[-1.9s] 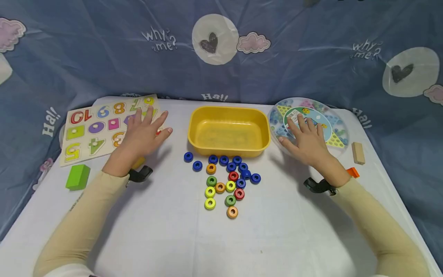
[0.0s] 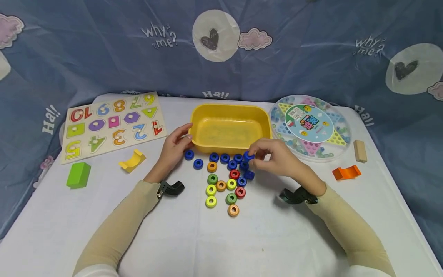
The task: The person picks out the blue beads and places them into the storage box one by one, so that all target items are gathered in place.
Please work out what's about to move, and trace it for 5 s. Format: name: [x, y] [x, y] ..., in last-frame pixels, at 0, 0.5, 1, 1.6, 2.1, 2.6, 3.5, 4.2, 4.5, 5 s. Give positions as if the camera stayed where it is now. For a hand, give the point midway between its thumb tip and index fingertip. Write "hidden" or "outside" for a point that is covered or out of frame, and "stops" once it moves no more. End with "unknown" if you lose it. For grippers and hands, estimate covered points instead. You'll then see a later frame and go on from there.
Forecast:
blue bead: [248, 155] [207, 132] [203, 138] stops
blue bead: [249, 175] [249, 175] [249, 175] [249, 175] [248, 175] [248, 176] [249, 160] [217, 133] [213, 138] [213, 137]
right hand: [245, 159] [203, 134] [200, 136] [227, 155] [242, 171] [244, 176] [243, 160] [209, 135] [207, 138] [210, 133]

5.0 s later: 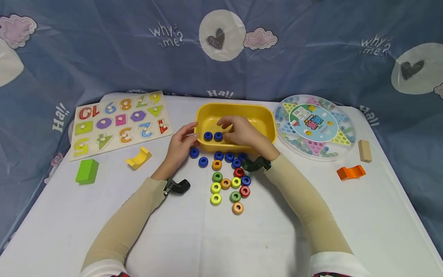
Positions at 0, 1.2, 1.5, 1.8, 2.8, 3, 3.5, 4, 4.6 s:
blue bead: [203, 162] [204, 165] [204, 165] [208, 153] [232, 137] stops
blue bead: [194, 152] [194, 152] [194, 152] [194, 152] [194, 152] [194, 152] [194, 152] [194, 153] [198, 166]
right hand: [216, 132] [197, 167] [197, 167] [202, 155] [228, 137] [227, 134] [198, 153] [190, 164] [193, 169]

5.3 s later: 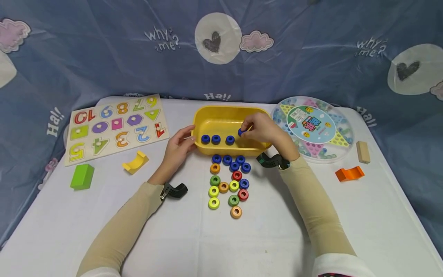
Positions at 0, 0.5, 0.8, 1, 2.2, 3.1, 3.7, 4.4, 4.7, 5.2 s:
blue bead: [242, 132] [235, 140] stops
blue bead: [246, 168] [246, 168] [246, 168] [246, 168] [245, 167] [239, 132] stops
blue bead: [244, 184] [244, 184] [244, 184] [244, 184] [244, 184] [244, 184] [244, 184] [242, 184] [242, 183] [245, 170]
right hand: [237, 135] [232, 141] [233, 138] [233, 137] [241, 170] [236, 134] [235, 130] [239, 185] [238, 186] [242, 172]

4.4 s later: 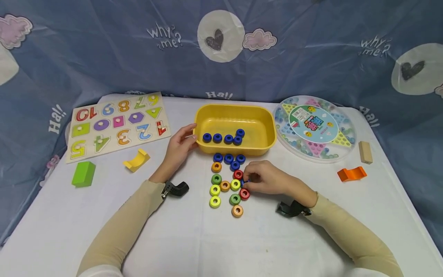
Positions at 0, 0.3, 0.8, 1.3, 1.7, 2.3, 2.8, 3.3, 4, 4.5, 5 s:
blue bead: [244, 183] [244, 182] [247, 169] [248, 129] [245, 138] stops
blue bead: [240, 158] [240, 158] [240, 158] [240, 158] [240, 158] [240, 158] [240, 158] [242, 161] [243, 162] [253, 125] [246, 132]
right hand: [241, 185] [240, 185] [244, 171] [243, 128] [241, 138] [238, 136] [243, 160] [241, 168] [240, 165] [245, 126] [242, 131]

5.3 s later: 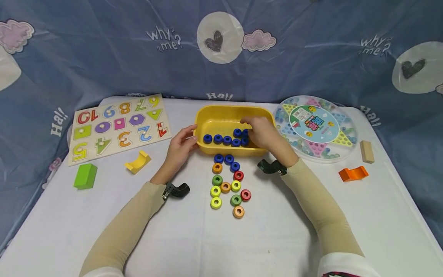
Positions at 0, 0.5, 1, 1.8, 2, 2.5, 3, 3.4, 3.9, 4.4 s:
blue bead: [235, 166] [235, 166] [233, 166] [237, 133] [252, 137] [249, 140] stops
red bead: [238, 176] [238, 176] [238, 176] [238, 176] [238, 176] [238, 176] [238, 176] [236, 177] [236, 177] [239, 147]
right hand: [240, 127] [231, 168] [229, 168] [232, 138] [244, 135] [244, 138] [245, 135] [233, 179] [230, 180] [234, 149]

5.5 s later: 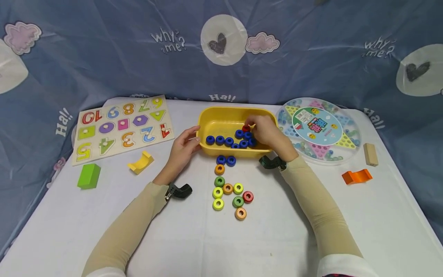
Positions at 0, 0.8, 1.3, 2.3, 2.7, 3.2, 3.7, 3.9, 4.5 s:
blue bead: [231, 161] [231, 162] [234, 166] [253, 136] stops
blue bead: [221, 160] [221, 160] [221, 160] [221, 160] [221, 160] [221, 161] [225, 164] [225, 165] [245, 120]
right hand: [245, 127] [229, 166] [231, 168] [249, 134] [249, 131] [218, 166] [220, 168] [221, 169] [237, 124]

